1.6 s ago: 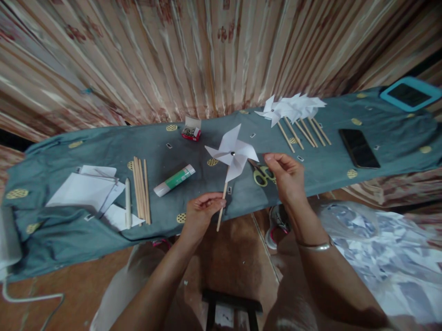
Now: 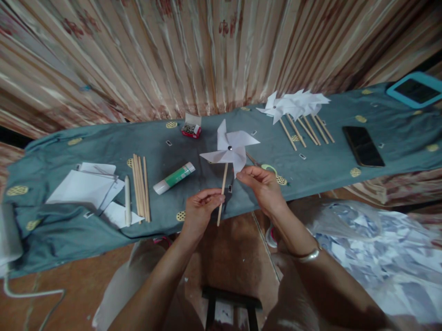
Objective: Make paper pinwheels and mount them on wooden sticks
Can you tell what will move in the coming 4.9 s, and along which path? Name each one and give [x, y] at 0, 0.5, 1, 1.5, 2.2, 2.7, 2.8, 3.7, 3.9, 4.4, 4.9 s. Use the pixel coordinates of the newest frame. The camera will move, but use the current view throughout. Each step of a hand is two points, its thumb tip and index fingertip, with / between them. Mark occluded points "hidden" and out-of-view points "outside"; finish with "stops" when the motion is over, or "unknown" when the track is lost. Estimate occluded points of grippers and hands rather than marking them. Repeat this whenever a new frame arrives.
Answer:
white paper pinwheel on wooden stick: [229, 154] [230, 155] [230, 156] [229, 154] [237, 157] [233, 154] [232, 155] [231, 155] [232, 155] [233, 154] [226, 144]
right hand: [236, 175]/[241, 181] [231, 177]/[236, 183] [227, 177]/[233, 183] [264, 154]/[262, 166] [256, 160]/[259, 162] [249, 166]/[252, 169] [247, 168]/[251, 170] [237, 172]/[244, 181] [234, 173]/[243, 183] [227, 174]/[237, 184] [220, 185]/[227, 188]

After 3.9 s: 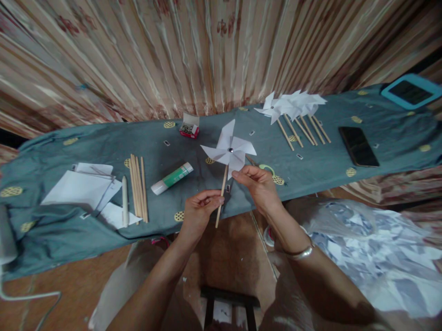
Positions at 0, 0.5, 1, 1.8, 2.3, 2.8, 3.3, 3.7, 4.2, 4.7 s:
white paper pinwheel on wooden stick: [229, 156] [231, 156] [226, 149] [258, 114] [268, 109] [269, 113] [261, 121] stops
left hand: [227, 197]/[222, 194] [229, 199]/[225, 195] [228, 194]/[224, 191] [227, 200]/[226, 196] [224, 201]/[225, 197] [224, 201]/[225, 197] [221, 202]/[222, 200] [214, 213]/[211, 224] unknown
right hand: [232, 173]/[241, 183] [225, 174]/[235, 184] [218, 185]/[226, 188] [263, 136]/[266, 139] [271, 127]/[278, 124] [271, 127]/[280, 124] [255, 135]/[259, 136] [219, 172]/[217, 168] [220, 172]/[219, 163] [219, 173]/[218, 163]

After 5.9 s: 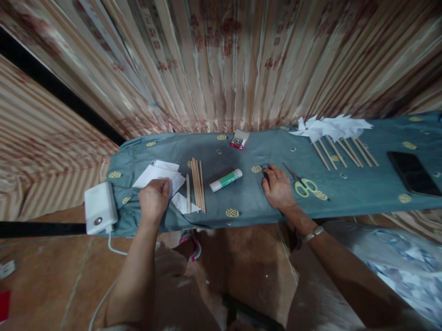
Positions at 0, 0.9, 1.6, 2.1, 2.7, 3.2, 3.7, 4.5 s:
small white paper square: [162, 177] [162, 175] [162, 173] [177, 164] [263, 197] [268, 195] stops
left hand: [168, 182]/[169, 182] [168, 179]/[168, 180] [169, 179]/[171, 177] [176, 167]/[179, 164] [266, 209]/[271, 207] [267, 206]/[269, 200] [260, 206]/[262, 206] [255, 205]/[255, 200]
right hand: [264, 179]/[263, 171] [265, 179]/[263, 171] [264, 178]/[263, 170] [264, 179]/[263, 171] [282, 184]/[275, 174] [281, 204]/[276, 203] [277, 206]/[273, 205] [273, 199]/[268, 194]

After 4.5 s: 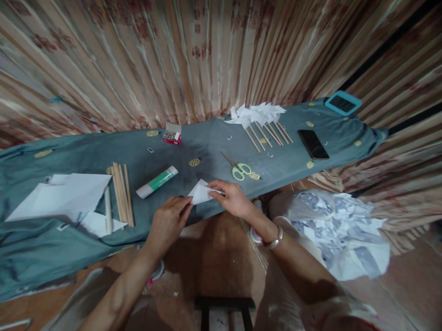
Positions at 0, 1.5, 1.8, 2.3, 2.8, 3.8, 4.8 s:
left hand: [191, 205]/[193, 199] [197, 203]/[203, 197] [198, 202]/[202, 195] [198, 202]/[200, 195] [197, 203]/[200, 196] [201, 208]/[206, 197] [207, 219]/[211, 200]

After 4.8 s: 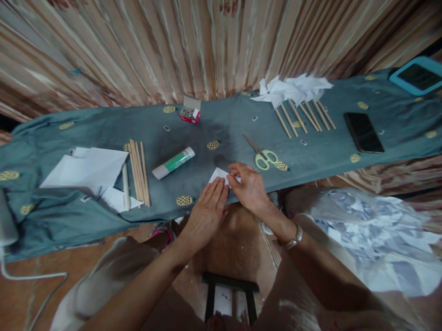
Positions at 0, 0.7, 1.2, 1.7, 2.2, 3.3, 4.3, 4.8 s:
small white paper square: [220, 180] [222, 181] [222, 183] [220, 183] [221, 183] [199, 181] [207, 178] [214, 187]
left hand: [222, 207]/[228, 187] [214, 207]/[222, 189] [196, 212]/[205, 193] [196, 213]/[204, 193] [198, 211]/[204, 194] [201, 178]/[202, 181] [210, 183]/[198, 164] [201, 192]/[219, 181]
right hand: [231, 175]/[227, 169] [236, 179]/[235, 164] [247, 177]/[239, 165] [233, 179]/[229, 171] [231, 182]/[229, 176] [215, 179]/[213, 180] [223, 185]/[216, 186] [223, 193]/[218, 191]

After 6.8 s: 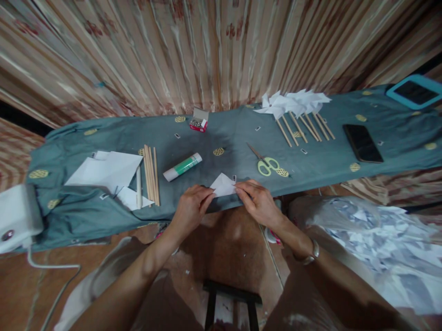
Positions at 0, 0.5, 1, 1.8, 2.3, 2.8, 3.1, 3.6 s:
left hand: [215, 195]/[216, 194] [212, 192]/[215, 189] [212, 192]/[215, 188] [212, 191]/[215, 187] [212, 189]/[213, 184] [228, 206]/[232, 186] stops
right hand: [237, 190]/[231, 191] [237, 188]/[232, 189] [237, 188]/[233, 189] [237, 187]/[234, 182] stops

